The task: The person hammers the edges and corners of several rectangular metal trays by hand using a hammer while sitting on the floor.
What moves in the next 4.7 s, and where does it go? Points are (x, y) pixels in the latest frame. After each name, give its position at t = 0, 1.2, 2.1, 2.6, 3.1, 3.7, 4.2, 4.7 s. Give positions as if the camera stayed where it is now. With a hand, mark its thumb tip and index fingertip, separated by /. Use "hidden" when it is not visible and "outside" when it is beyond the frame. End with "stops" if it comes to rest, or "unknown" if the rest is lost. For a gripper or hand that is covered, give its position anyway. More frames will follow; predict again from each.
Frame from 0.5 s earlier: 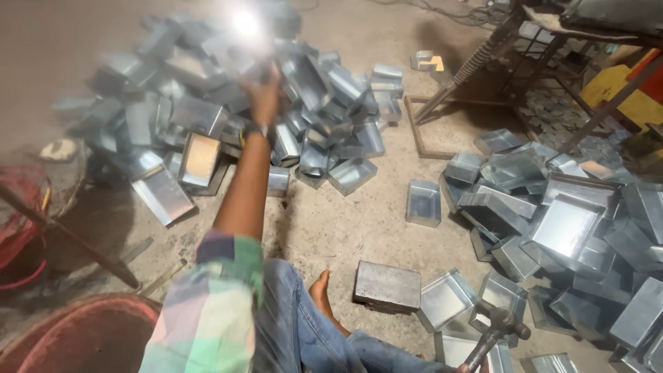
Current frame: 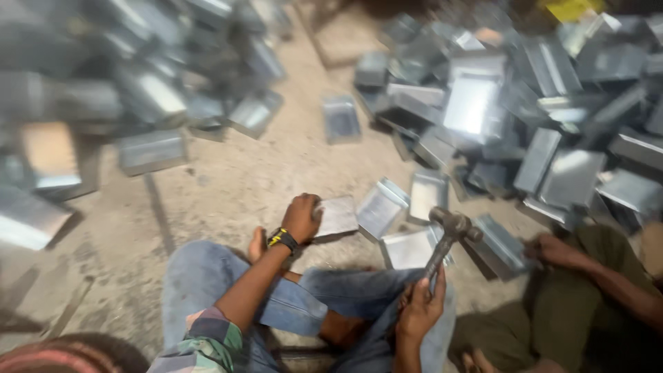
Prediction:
ball-peen hammer: (445, 240) (436, 244) (370, 222) (438, 212) (382, 220) (385, 210) (399, 215) (412, 214)
rectangular galvanized metal tray: (381, 207) (324, 224) (321, 206) (323, 210) (321, 210) (320, 217) (320, 216) (318, 197)
left hand: (321, 212)/(318, 203) (303, 254)/(298, 249) (323, 201)/(307, 174) (321, 213)/(307, 183) (318, 214)/(306, 182) (316, 224)/(304, 194) (326, 231)/(321, 208) (342, 207)/(326, 171)
right hand: (423, 279)/(440, 265) (417, 278)/(430, 263) (378, 252)/(391, 234) (405, 264)/(432, 241) (379, 262)/(391, 241) (379, 246)/(390, 228) (392, 249)/(403, 232) (392, 263)/(411, 242)

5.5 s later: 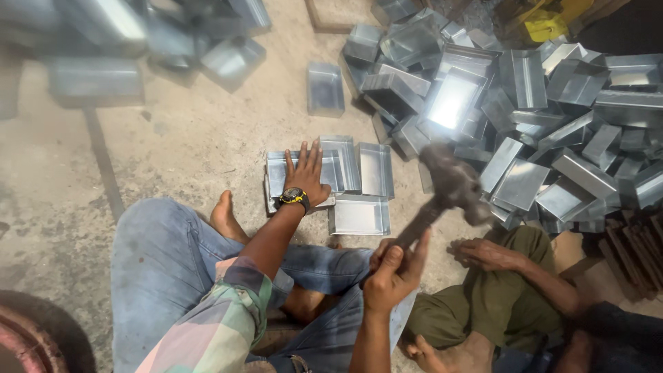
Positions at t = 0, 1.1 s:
ball-peen hammer: (437, 205) (367, 187)
left hand: (325, 188)/(317, 148) (310, 188)/(311, 162)
right hand: (391, 248)/(419, 231) (359, 228)/(369, 211)

